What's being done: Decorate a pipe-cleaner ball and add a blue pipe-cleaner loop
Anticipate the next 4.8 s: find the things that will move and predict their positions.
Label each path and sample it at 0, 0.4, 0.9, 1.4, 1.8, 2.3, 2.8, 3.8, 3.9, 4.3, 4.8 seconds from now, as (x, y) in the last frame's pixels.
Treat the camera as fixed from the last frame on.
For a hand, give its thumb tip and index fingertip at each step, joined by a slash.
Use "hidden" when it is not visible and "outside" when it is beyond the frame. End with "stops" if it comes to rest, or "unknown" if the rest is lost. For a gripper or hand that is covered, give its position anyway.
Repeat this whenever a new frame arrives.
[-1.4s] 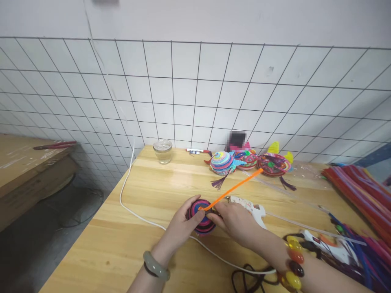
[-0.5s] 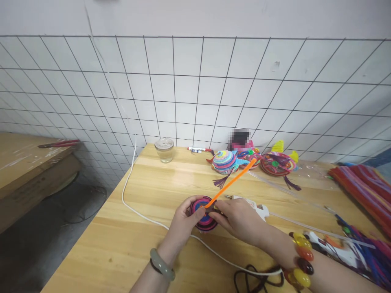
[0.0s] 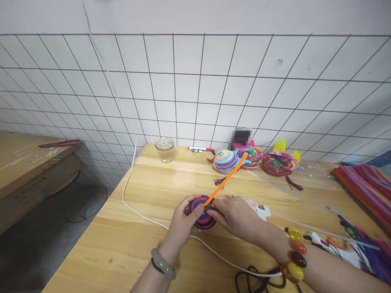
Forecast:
striped pipe-cleaner ball with orange stem and tassel: (202, 212) (201, 211) (198, 207) (197, 206) (204, 213) (207, 215) (209, 217) (223, 205) (224, 204) (216, 201) (196, 202)
black and yellow thread snips: (211, 208) (211, 205) (222, 206) (220, 225) hidden hidden hidden hidden hidden hidden hidden
left hand: (203, 205)/(202, 197) (202, 204)/(201, 196) (189, 196)/(194, 191) (191, 197)/(192, 190) (203, 206)/(203, 194) (199, 204)/(205, 194) (203, 206)/(207, 196) (197, 203)/(197, 204) (197, 204)/(196, 205) (184, 196)/(190, 196) (205, 212)/(191, 187)
right hand: (210, 211)/(218, 214) (209, 210)/(216, 212) (221, 209)/(230, 218) (227, 229)/(225, 229) (211, 211)/(207, 201) (212, 209)/(209, 197) (212, 210)/(208, 197) (230, 199)/(217, 201) (230, 198)/(217, 201) (223, 192)/(207, 201) (214, 204)/(213, 221)

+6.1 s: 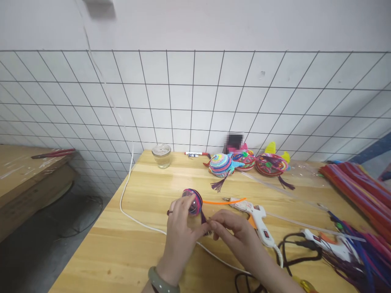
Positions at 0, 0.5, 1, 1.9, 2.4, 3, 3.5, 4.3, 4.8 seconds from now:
striped pipe-cleaner ball with orange stem and tassel: (192, 203) (194, 193) (194, 194) (194, 192) (213, 214) (210, 208) (211, 207) (200, 242) (202, 232)
left hand: (209, 222)/(197, 196) (209, 225)/(201, 203) (198, 207)/(187, 186) (193, 187)/(190, 181) (202, 202)/(214, 201) (201, 202)/(207, 200) (205, 203)/(206, 200) (199, 208)/(208, 216) (196, 206)/(209, 218)
right hand: (211, 222)/(209, 235) (212, 223)/(219, 239) (227, 266)/(215, 263) (238, 259)/(229, 260) (235, 220)/(228, 213) (220, 225)/(219, 230) (203, 231)/(205, 198) (211, 204)/(203, 222) (223, 228)/(220, 234)

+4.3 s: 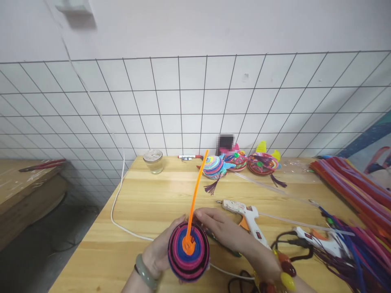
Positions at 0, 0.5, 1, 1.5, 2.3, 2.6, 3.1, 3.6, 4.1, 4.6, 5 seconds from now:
striped pipe-cleaner ball with orange stem and tassel: (189, 251) (190, 239) (195, 240) (195, 240) (201, 219) (201, 221) (203, 224) (200, 224) (202, 224) (198, 219) (194, 216)
left hand: (189, 214)/(197, 222) (186, 212)/(198, 224) (188, 212)/(201, 222) (189, 210)/(201, 223) (200, 222)/(199, 204) (200, 221)/(199, 204) (203, 224)/(201, 207) (200, 222)/(200, 210) (205, 226)/(201, 207) (196, 218)/(195, 205) (195, 218)/(191, 202)
right hand: (197, 211)/(190, 229) (209, 234)/(207, 242) (207, 234)/(206, 212) (203, 235)/(197, 221) (210, 220)/(208, 207) (211, 224)/(208, 208) (209, 227)/(208, 212) (208, 232)/(206, 211) (210, 228)/(207, 213) (210, 223)/(208, 210) (207, 239)/(206, 217)

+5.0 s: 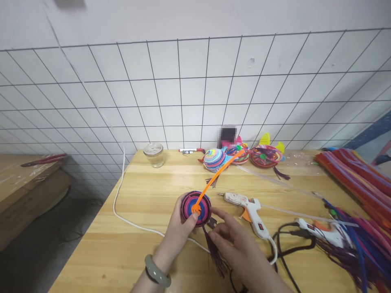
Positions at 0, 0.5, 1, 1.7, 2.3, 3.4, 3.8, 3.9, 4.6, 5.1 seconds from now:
striped pipe-cleaner ball with orange stem and tassel: (196, 209) (194, 207) (197, 207) (196, 207) (196, 208) (188, 204) (188, 208) (191, 210) (208, 237) (209, 241)
black and yellow thread snips: (213, 224) (213, 224) (213, 224) hidden hidden (216, 227) (224, 222) (231, 220) (220, 235) (221, 236)
left hand: (197, 211)/(193, 195) (199, 213)/(188, 193) (202, 217)/(189, 194) (199, 214)/(187, 193) (199, 214)/(188, 196) (193, 206)/(185, 191) (193, 208)/(185, 194) (196, 211)/(188, 195) (212, 248)/(213, 223) (213, 248)/(215, 227)
right hand: (209, 232)/(208, 210) (201, 247)/(195, 249) (208, 225)/(205, 228) (198, 227)/(195, 240) (204, 225)/(206, 231) (220, 225)/(217, 225) (234, 229)/(225, 221) (237, 223)/(228, 220) (223, 241)/(224, 238) (222, 240)/(222, 241)

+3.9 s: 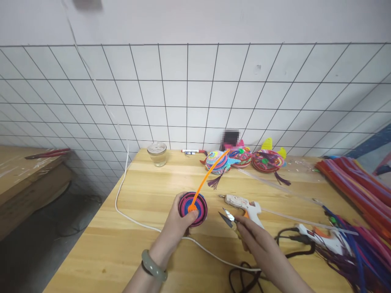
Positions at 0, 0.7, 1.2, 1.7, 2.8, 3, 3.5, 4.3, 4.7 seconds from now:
striped pipe-cleaner ball with orange stem and tassel: (192, 209) (209, 236) (210, 240) (209, 242) (206, 240) (206, 239) (209, 240) stops
black and yellow thread snips: (232, 221) (220, 235) (221, 237) (219, 236) (214, 234) (213, 232) (219, 234) stops
left hand: (198, 210)/(190, 195) (212, 247)/(214, 223) (214, 247)/(216, 227) (213, 248)/(215, 229) (211, 243)/(216, 234) (211, 242)/(214, 229) (214, 244)/(213, 226) (215, 243)/(218, 229) (217, 242)/(218, 231)
right hand: (237, 224)/(228, 221) (223, 242)/(224, 238) (223, 240)/(222, 241) (220, 241)/(220, 245) (216, 236)/(218, 244) (215, 236)/(216, 242) (221, 240)/(220, 248) (219, 239)/(218, 246) (222, 242)/(220, 249)

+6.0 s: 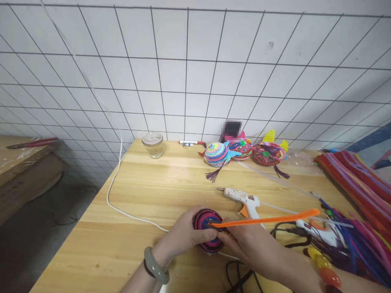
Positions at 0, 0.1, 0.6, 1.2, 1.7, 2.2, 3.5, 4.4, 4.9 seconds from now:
striped pipe-cleaner ball with orange stem and tassel: (208, 230) (208, 229) (198, 214) (196, 211) (200, 212) (200, 210) (202, 214) stops
black and yellow thread snips: (219, 229) (219, 227) (236, 216) hidden hidden hidden hidden hidden (230, 220)
left hand: (218, 235)/(217, 216) (218, 234)/(216, 215) (195, 210)/(199, 198) (206, 219)/(201, 195) (211, 221)/(202, 195) (209, 217)/(201, 193) (204, 221)/(203, 195) (205, 228)/(205, 197) (204, 224)/(202, 194)
right hand: (220, 233)/(217, 237) (220, 233)/(217, 236) (230, 218)/(234, 225) (212, 218)/(207, 201) (208, 214)/(203, 196) (215, 214)/(209, 194) (218, 224)/(212, 225) (215, 206)/(214, 214) (237, 187)/(238, 198)

